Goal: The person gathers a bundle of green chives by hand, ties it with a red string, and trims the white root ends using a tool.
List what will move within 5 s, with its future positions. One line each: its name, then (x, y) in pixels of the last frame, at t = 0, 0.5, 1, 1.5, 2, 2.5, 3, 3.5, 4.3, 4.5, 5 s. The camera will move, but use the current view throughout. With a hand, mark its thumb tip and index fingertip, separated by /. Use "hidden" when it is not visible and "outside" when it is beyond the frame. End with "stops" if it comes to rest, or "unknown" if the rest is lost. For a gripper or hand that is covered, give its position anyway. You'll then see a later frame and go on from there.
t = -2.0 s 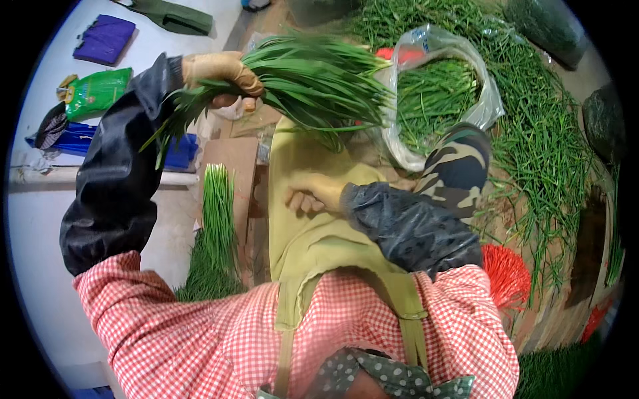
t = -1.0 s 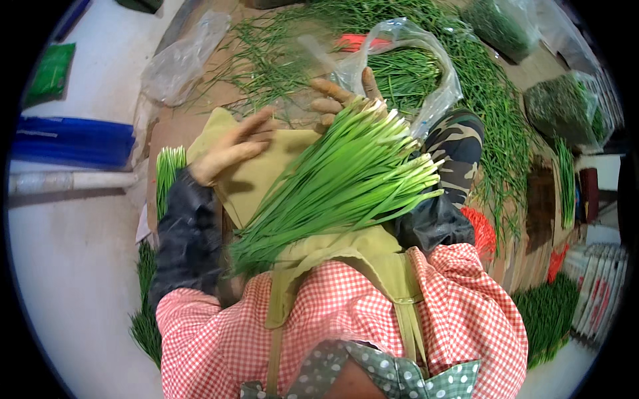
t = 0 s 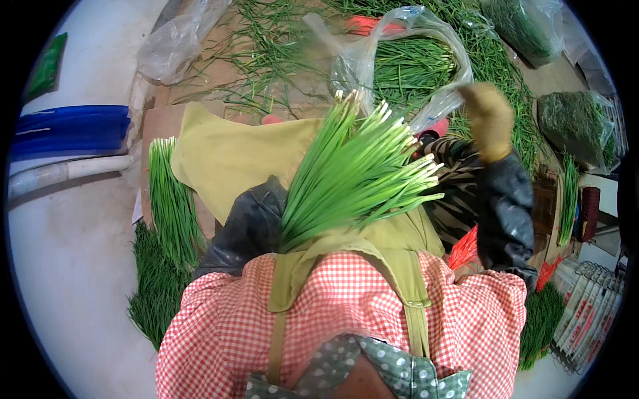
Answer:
bundle of green chives: (344, 181) (345, 175) (345, 169) (350, 177) (347, 172) (339, 167) (326, 162) (322, 168) (316, 166) (321, 168) (321, 172)
right hand: (467, 95)/(463, 88) (380, 118)/(368, 106) (439, 77)/(438, 71) (368, 108)/(374, 106) (428, 50)/(418, 47) (381, 134)/(387, 122) (356, 123)/(365, 109) (349, 147)/(330, 118) (358, 167)/(356, 171) (375, 97)/(371, 89) (352, 81)/(351, 80)

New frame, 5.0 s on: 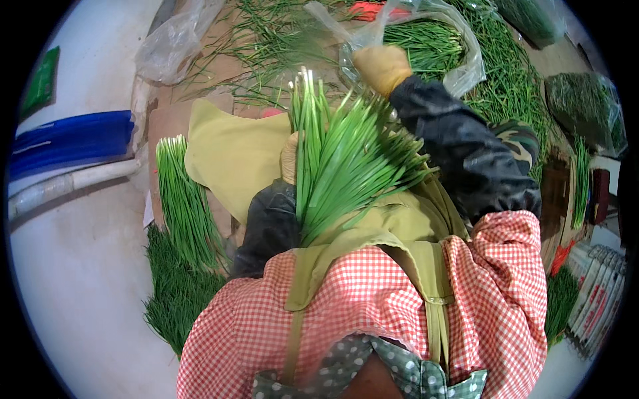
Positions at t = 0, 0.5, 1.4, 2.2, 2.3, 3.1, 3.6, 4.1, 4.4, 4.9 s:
bundle of green chives: (341, 160) (335, 154) (354, 153) (356, 157) (359, 159) (368, 158) (360, 155) (355, 149) (372, 166) (369, 187)
left hand: (295, 131)/(320, 128) (298, 124)/(325, 118) (299, 125)/(333, 125) (307, 123)/(343, 127) (312, 124)/(344, 130) (340, 138)/(373, 143) (336, 104)/(377, 104) (318, 91)/(364, 93) (371, 124)/(393, 138) (373, 126)/(405, 129)
right hand: (367, 64)/(365, 64) (359, 150)/(369, 145) (449, 97)/(433, 104) (403, 108)/(398, 111) (424, 94)/(416, 87) (435, 61)/(378, 63) (425, 57)/(375, 65) (477, 90)/(432, 77) (408, 95)/(385, 75) (404, 99)/(390, 96)

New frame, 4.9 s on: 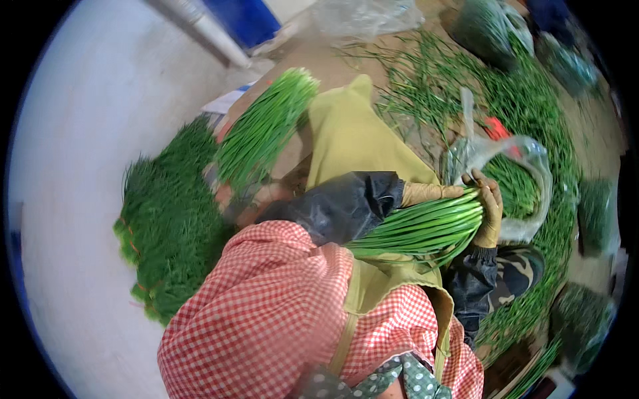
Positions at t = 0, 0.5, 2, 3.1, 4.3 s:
bundle of green chives: (424, 225) (304, 118) (276, 117) (271, 121) (266, 124)
red tying string: hidden hidden (320, 137) (269, 81) (273, 84)
left hand: (462, 188)/(473, 207) (301, 132)/(347, 145) (290, 114)/(269, 92) (277, 95)/(272, 91) (280, 89)/(276, 92)
right hand: (488, 188)/(480, 182) outside (337, 105)/(325, 97) (280, 86)/(283, 81) (273, 83)/(280, 84)

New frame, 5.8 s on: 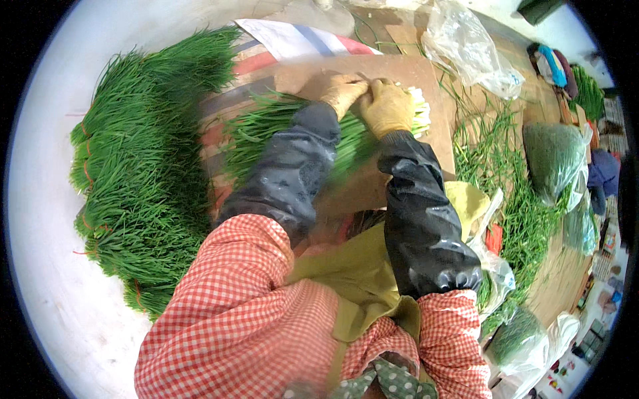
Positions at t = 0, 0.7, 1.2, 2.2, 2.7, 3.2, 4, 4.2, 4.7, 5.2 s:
bundle of green chives: (334, 130) (339, 132) (352, 152) (381, 212) (429, 100) (464, 99) (412, 134) (419, 133) (398, 123) (421, 137)
red tying string: (365, 82) (372, 122) (376, 152) (365, 159) (416, 163) (388, 132) (384, 132) (383, 132) (353, 139) (381, 145)
left hand: (366, 86)/(366, 84) (381, 109)/(379, 100) (401, 114)/(392, 94) (353, 218)/(350, 194) (398, 106)/(390, 89) (410, 73)/(401, 72) (372, 124)/(358, 107) (365, 162)/(370, 103) (341, 136)/(331, 95) (368, 156)/(360, 92)
right hand: (368, 93)/(374, 88) (370, 115)/(369, 108) (377, 159)/(371, 154) (359, 156)/(366, 151) (460, 125)/(463, 122) (419, 133)/(418, 128) (398, 152)/(395, 153) (393, 146)/(389, 144) (378, 155)/(375, 163) (396, 164)/(390, 167)

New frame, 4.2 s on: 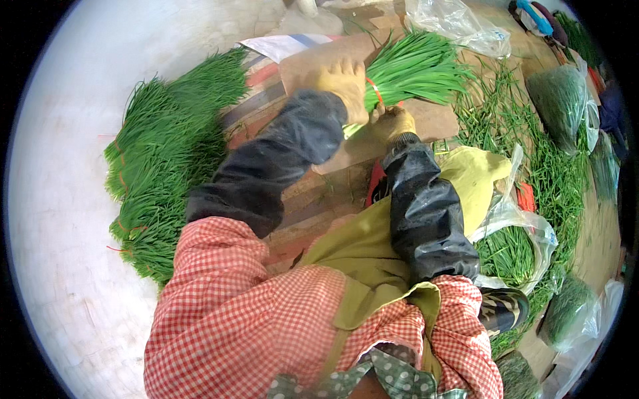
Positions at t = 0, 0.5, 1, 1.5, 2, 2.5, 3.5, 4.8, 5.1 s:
bundle of green chives: (401, 78) (376, 70) (398, 75) (401, 76) (420, 77) (535, 145) outside outside outside
red tying string: (376, 92) (344, 93) (369, 92) (379, 105) (384, 86) (579, 152) hidden hidden hidden
left hand: (361, 113)/(353, 64) (341, 104)/(323, 70) (366, 112)/(344, 60) (371, 118)/(351, 68) (381, 112)/(362, 89) (560, 137)/(573, 170) (506, 340)/(497, 335) (463, 341)/(454, 337) (454, 344)/(447, 340)
right hand: (391, 105)/(386, 103) (372, 106)/(371, 112) (390, 110)/(386, 114) (403, 121)/(396, 124) (400, 90)/(390, 94) (572, 253)/(548, 227) (315, 388)/(330, 389) (369, 336)/(370, 336) (370, 334)/(368, 335)

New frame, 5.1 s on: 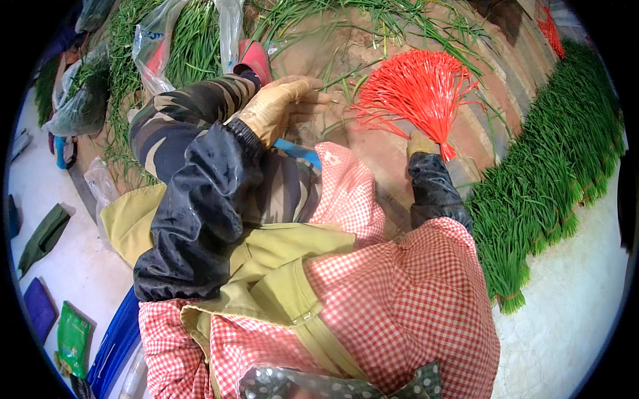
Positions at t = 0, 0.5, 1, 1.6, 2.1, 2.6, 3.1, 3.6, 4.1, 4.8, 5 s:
bunch of red strings: (419, 95) (420, 95) (415, 94) (409, 92) (395, 90) (400, 91) (394, 89) (305, 100) (305, 100) (305, 100) hidden
red tying string: hidden hidden hidden hidden hidden hidden hidden (282, 130) (174, 293) (205, 284) (204, 291)
left hand: (309, 80)/(321, 85) (368, 128)/(368, 131) (366, 141)/(363, 143) (376, 142)/(376, 145) (380, 137)/(380, 130) (404, 132)/(398, 125) (391, 112)/(391, 113) (161, 92)/(198, 77) (141, 287)/(142, 276) (191, 307)/(200, 300) (170, 318)/(179, 313)
right hand: (412, 137)/(416, 136) (411, 127)/(411, 132) (405, 134)/(408, 130) (409, 137)/(406, 139) (380, 142)/(383, 140) (399, 134)/(396, 130) (380, 130)/(377, 127) (439, 109)/(440, 107) (287, 76)/(276, 69) outside outside

